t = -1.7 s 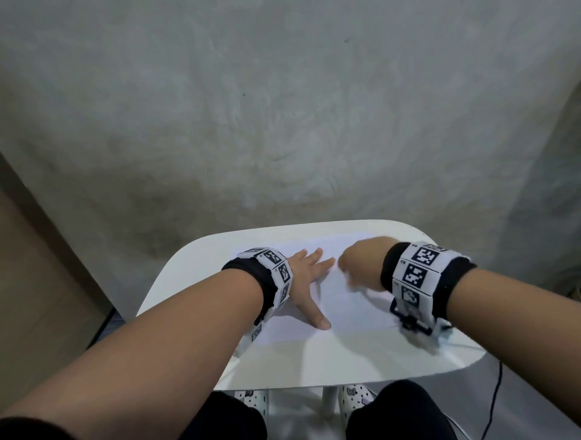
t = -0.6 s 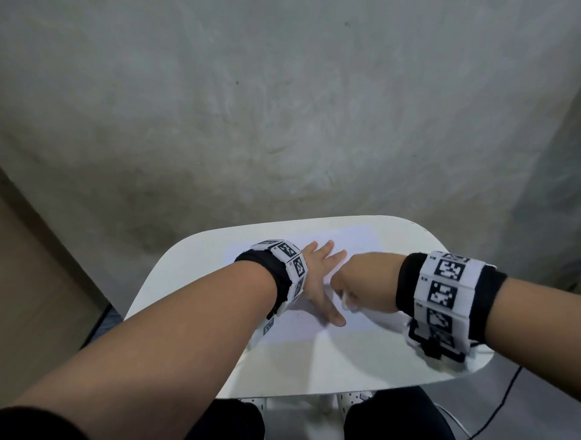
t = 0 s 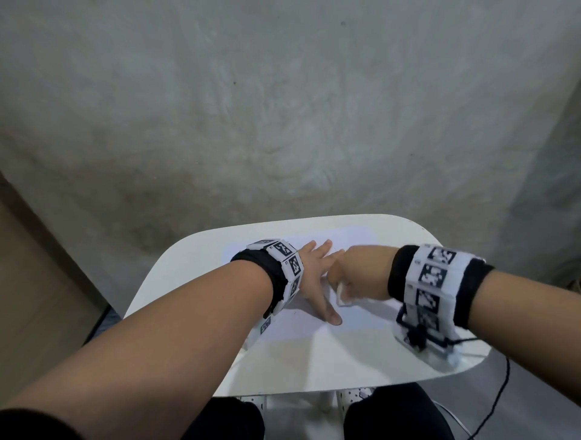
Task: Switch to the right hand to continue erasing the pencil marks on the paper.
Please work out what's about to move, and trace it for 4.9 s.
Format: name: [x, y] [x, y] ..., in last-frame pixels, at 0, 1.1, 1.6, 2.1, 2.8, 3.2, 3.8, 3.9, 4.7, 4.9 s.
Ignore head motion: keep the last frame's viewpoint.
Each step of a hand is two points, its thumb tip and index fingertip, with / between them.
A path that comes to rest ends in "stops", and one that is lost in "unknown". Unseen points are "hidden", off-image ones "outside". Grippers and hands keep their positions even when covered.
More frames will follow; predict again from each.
small white eraser: [341, 294] [358, 285] [363, 286] [369, 280] [377, 289] [372, 283] [337, 258] [349, 266] [315, 243] [300, 251]
left hand: [335, 323]/[340, 249] [333, 323]/[343, 250] [334, 325]/[343, 249] [331, 324]/[341, 250] [332, 325]/[341, 250] [333, 325]/[340, 249] [317, 303]/[319, 234] [318, 304]/[318, 235] [294, 292]/[295, 229] [275, 305]/[284, 238]
right hand: [346, 292]/[343, 291] [360, 285]/[365, 289] [364, 287]/[366, 289] [366, 282]/[370, 285] [384, 297]/[382, 297] [372, 289]/[374, 288] [342, 259]/[344, 259] [355, 270]/[356, 270] [319, 238]/[318, 246] [305, 245]/[304, 252]

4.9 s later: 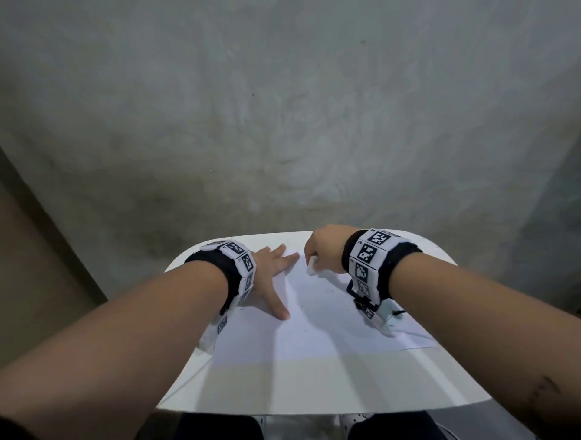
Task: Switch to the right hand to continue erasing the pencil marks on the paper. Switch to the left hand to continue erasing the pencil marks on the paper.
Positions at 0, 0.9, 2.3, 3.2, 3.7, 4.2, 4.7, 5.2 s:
small white eraser: [312, 265] [324, 297] [307, 249] [288, 279] [279, 274] [270, 269] [270, 275] [273, 266]
left hand: [285, 318]/[295, 250] [285, 319]/[296, 251] [302, 255]/[302, 251] [281, 264]/[291, 267] [281, 268]/[291, 269] [267, 262]/[277, 263] [268, 264]/[280, 265] [267, 258]/[280, 260]
right hand: [318, 259]/[317, 266] [327, 301]/[328, 303] [300, 248]/[309, 248] [321, 319]/[310, 261] stops

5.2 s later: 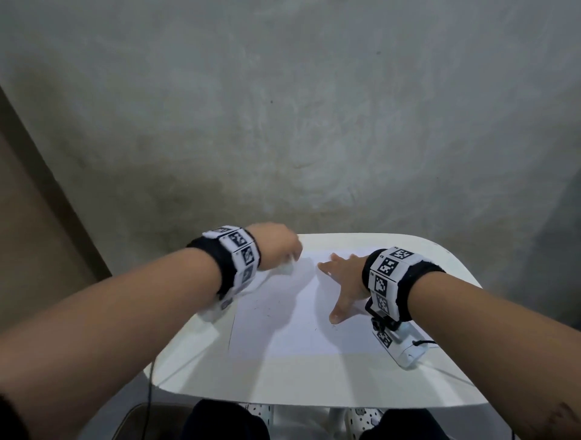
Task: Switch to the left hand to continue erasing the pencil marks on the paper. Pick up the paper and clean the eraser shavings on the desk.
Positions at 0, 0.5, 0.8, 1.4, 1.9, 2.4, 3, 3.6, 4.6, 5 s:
white sheet of paper: [327, 297] [327, 297] [327, 297] [327, 297] [327, 297] [327, 297] [327, 297] [327, 297] [323, 282] [334, 235]
small white eraser: [287, 266] [277, 264] [300, 267] [281, 279] [257, 295] [256, 314] [238, 248] hidden hidden [212, 253]
left hand: [282, 257]/[294, 260] [277, 251]/[284, 255] [297, 259]/[305, 263] [281, 266]/[285, 269] [251, 285]/[262, 293] [256, 301]/[264, 305] [234, 246]/[238, 245] [253, 260]/[243, 254] [243, 232]/[243, 228] [240, 192]/[236, 191]
right hand: [332, 320]/[321, 261] [332, 320]/[321, 261] [332, 322]/[320, 272] [332, 324]/[318, 270] [330, 321]/[317, 261] [331, 321]/[317, 263] [332, 323]/[316, 264] [332, 323]/[315, 264] [400, 245]/[411, 230] [416, 225]/[423, 222]

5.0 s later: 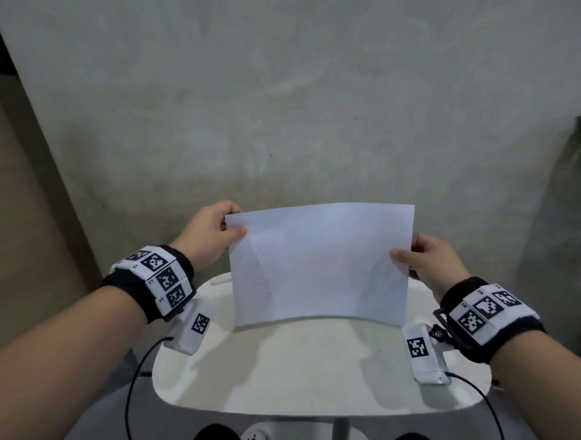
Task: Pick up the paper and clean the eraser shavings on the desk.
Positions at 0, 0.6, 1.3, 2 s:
white sheet of paper: [321, 262] [321, 264] [319, 243] [320, 238]
left hand: [244, 229]/[242, 227] [247, 253]/[253, 239] [253, 257]/[256, 243] [243, 257]/[249, 261]
right hand: [391, 254]/[395, 252] [385, 265]/[381, 255] [384, 263]/[382, 257] [392, 263]/[388, 266]

